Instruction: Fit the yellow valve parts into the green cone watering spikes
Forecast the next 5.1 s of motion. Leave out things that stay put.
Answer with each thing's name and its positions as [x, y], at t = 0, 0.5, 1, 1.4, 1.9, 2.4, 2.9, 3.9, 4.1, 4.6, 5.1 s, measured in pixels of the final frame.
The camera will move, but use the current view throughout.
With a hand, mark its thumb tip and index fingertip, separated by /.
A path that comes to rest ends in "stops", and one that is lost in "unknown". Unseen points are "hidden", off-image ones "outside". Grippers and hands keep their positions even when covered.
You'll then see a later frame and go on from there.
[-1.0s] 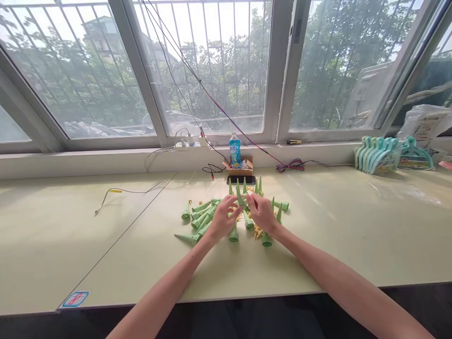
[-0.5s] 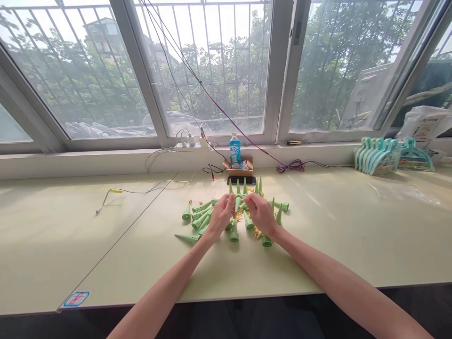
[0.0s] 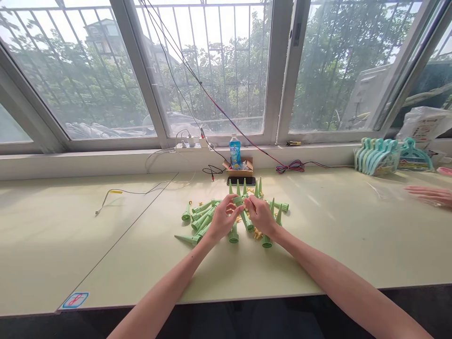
left hand: [245, 208]/[241, 199] [234, 198]/[235, 193] [227, 193]/[235, 218] [232, 196]/[243, 213] [239, 200]/[245, 207] [244, 204]/[247, 203] [245, 208]/[247, 200] [238, 199]/[241, 199] [242, 202]/[241, 199] [242, 205]/[238, 193] [230, 194]/[240, 198]
right hand: [246, 199]/[252, 210] [247, 198]/[251, 209] [243, 202]/[242, 210] [245, 201]/[244, 209] [246, 199]/[245, 206] [247, 198]/[249, 206] [247, 197]/[253, 209] [245, 200]/[249, 210] [245, 199]/[252, 211] [245, 198]/[253, 211] [244, 201]/[246, 211]

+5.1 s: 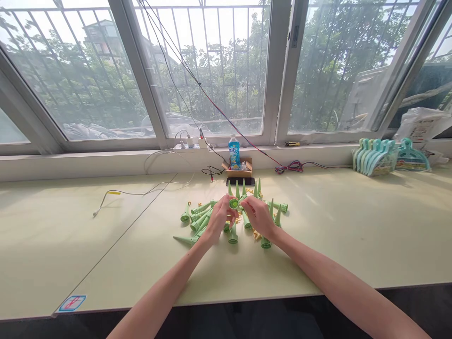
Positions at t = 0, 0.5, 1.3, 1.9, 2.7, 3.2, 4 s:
left hand: [230, 195]/[239, 198] [237, 199]/[239, 196] [237, 200]/[234, 191] [234, 198]/[241, 203] [243, 206]/[238, 194] [230, 195]/[241, 199] [247, 211]/[238, 190]

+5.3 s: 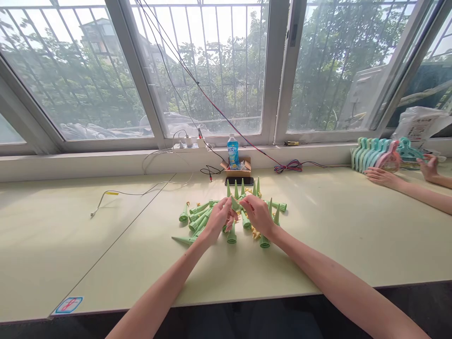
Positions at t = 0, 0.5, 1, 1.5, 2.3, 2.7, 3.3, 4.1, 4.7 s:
left hand: [233, 197]/[237, 204] [240, 202]/[238, 199] [238, 202]/[235, 193] [229, 194]/[237, 198] [242, 207]/[236, 196] [235, 200]/[230, 191] [234, 198]/[236, 205] [232, 196]/[233, 209] [236, 199]/[237, 206]

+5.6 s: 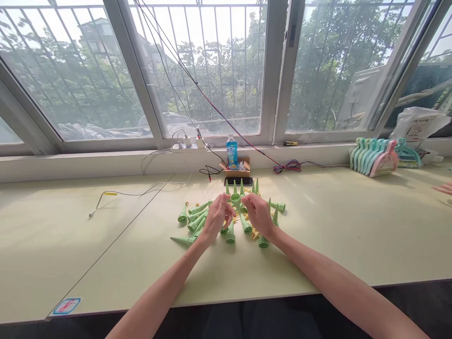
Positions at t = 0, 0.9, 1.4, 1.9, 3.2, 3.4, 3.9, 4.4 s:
left hand: [226, 194]/[232, 199] [236, 202]/[236, 195] [243, 210]/[236, 190] [243, 208]/[240, 205] [238, 200]/[236, 202] [239, 202]/[236, 201] [241, 209]/[239, 199] [240, 207]/[236, 197]

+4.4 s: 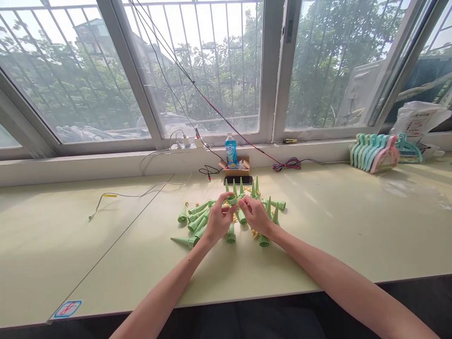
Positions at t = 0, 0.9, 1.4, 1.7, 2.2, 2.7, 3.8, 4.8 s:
left hand: [240, 206]/[236, 197] [235, 201]/[233, 194] [231, 196]/[236, 199] [235, 200]/[238, 197] [240, 204]/[234, 189] [239, 203]/[237, 191] [240, 206]/[241, 198] [228, 194]/[228, 221]

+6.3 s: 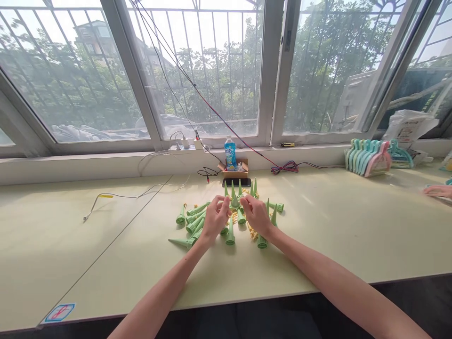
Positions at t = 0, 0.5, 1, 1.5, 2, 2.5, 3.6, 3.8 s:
left hand: [230, 198]/[228, 207] [236, 202]/[232, 202] [238, 204]/[233, 197] [227, 195]/[233, 201] [233, 201]/[234, 201] [243, 213]/[234, 194] [228, 196]/[231, 200] [233, 197]/[234, 203]

